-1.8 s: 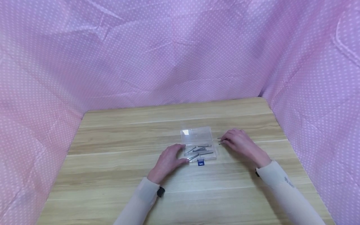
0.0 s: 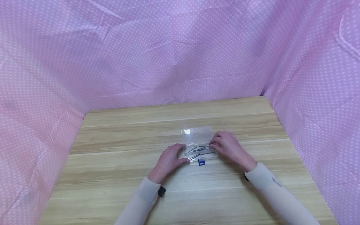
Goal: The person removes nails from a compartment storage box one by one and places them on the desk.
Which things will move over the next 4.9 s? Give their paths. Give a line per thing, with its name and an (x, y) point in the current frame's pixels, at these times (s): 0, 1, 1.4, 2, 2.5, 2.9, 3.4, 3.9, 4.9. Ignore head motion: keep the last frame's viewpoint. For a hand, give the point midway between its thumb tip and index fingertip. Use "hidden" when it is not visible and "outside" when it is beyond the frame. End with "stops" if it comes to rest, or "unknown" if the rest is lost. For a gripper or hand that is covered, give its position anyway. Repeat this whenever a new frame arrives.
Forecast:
silver metal nail: (205, 146) (204, 147) (204, 148) (204, 149) (206, 148) (207, 147) (210, 145) (213, 142) (219, 139)
right hand: (210, 147) (208, 149) (207, 150) (207, 149) (209, 148) (210, 148) (213, 146) (216, 145) (224, 140)

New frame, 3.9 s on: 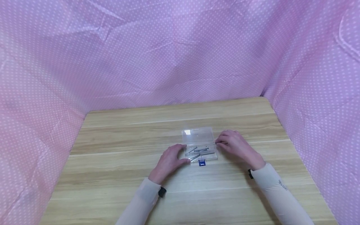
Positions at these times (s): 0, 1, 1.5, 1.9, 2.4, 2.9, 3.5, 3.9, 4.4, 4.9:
silver metal nail: (214, 143) (220, 140) (222, 137) stops
right hand: (217, 145) (225, 141) (228, 139) (229, 137) (228, 136) (228, 136) (228, 135) (228, 135) (229, 134) (225, 134)

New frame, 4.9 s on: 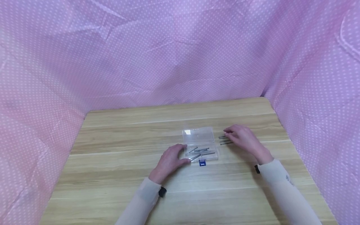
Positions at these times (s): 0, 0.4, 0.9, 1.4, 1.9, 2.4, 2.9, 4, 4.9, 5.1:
right hand: (225, 133) (220, 137) (211, 144) (205, 148) (203, 149) (202, 151) (202, 151) (204, 150) (208, 148) (208, 148)

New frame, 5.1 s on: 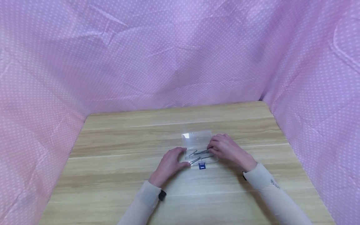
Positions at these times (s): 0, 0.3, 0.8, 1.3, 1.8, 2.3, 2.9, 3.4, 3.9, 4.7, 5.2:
silver metal nail: (204, 151) (205, 151) (211, 150) (216, 150) (221, 151) (225, 151) stops
right hand: (208, 152) (210, 151) (215, 152) (221, 152) (226, 152) (230, 152) stops

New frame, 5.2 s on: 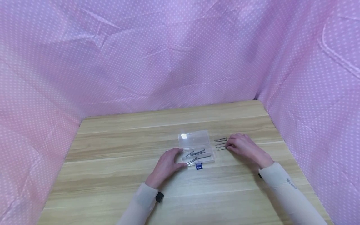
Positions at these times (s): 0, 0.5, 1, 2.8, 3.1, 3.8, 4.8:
right hand: (227, 149) (227, 149) (228, 146) (206, 149) (203, 150) (199, 151) (197, 154)

